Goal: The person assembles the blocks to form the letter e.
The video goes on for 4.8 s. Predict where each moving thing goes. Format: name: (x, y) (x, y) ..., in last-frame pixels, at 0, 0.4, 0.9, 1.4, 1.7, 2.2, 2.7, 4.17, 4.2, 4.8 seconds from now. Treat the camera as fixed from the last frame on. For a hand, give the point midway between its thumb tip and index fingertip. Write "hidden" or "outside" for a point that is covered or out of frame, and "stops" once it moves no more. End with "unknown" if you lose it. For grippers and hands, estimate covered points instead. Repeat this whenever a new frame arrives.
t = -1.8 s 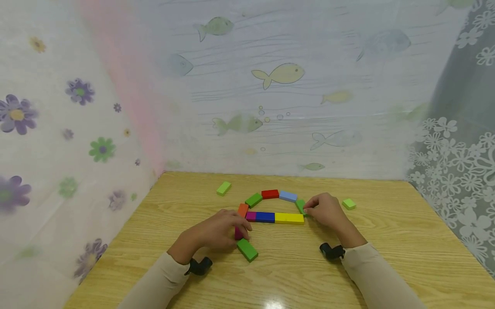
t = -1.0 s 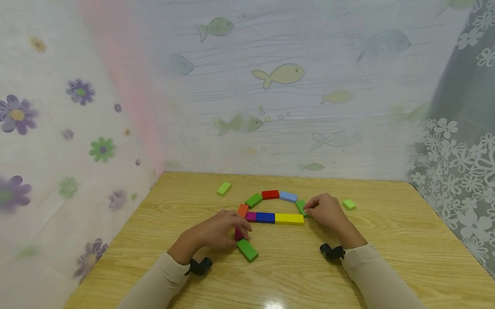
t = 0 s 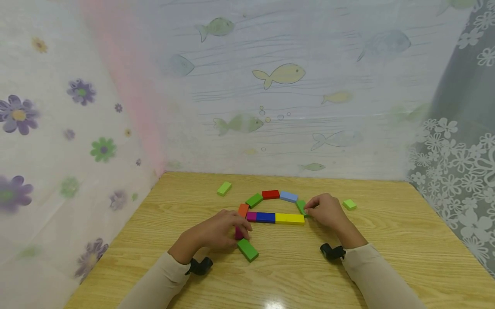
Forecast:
long light green block: (224, 188) (224, 188) (224, 188) (224, 188) (224, 188) (225, 187) (226, 188) (241, 195) (243, 195) (253, 209)
left hand: (243, 238) (243, 236) (241, 211) (234, 187) (228, 183) (223, 186) (223, 188) (238, 196) (239, 197) (248, 210)

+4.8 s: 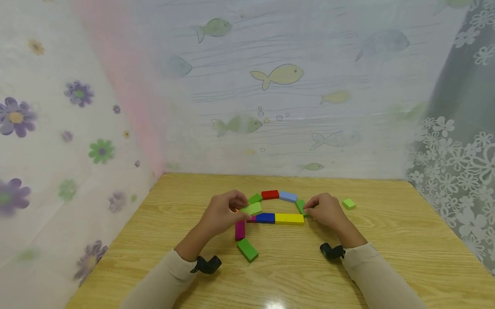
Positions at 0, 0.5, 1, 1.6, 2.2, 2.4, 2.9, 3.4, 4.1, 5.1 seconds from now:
long light green block: (252, 209) (260, 224) (267, 241) (271, 259) (270, 263) stops
left hand: (247, 211) (256, 224) (262, 240) (267, 256) (268, 260) (268, 261) (268, 261) (267, 262) (267, 265) (265, 268)
right hand: (302, 210) (302, 210) (302, 211) (302, 210) (302, 211) (303, 211) (303, 211) (303, 211) (303, 212) (317, 205)

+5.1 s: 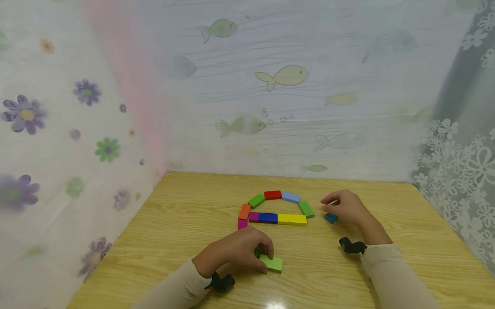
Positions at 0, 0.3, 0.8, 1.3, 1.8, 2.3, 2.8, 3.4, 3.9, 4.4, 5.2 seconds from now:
small teal blue block: (330, 218) (330, 218) (330, 216) (325, 212) (323, 217) (311, 233) (301, 250) (294, 261) stops
right hand: (319, 205) (321, 211) (324, 218) (319, 213) (316, 220) (307, 235) (298, 250) (290, 262) (287, 263) stops

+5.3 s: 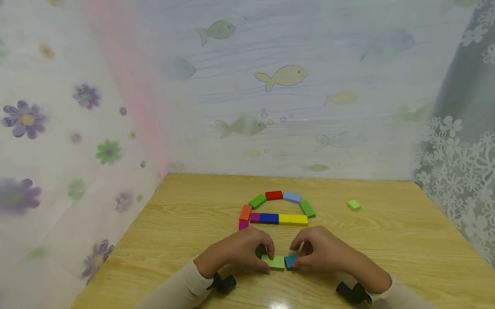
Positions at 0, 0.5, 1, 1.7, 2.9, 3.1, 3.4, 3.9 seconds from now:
small light green block: (353, 205) hidden hidden (353, 204) (348, 204) (345, 206) (336, 213) hidden
right hand: (290, 257) (315, 220) (340, 197) (350, 205) (342, 204) (339, 207) (331, 215) unknown

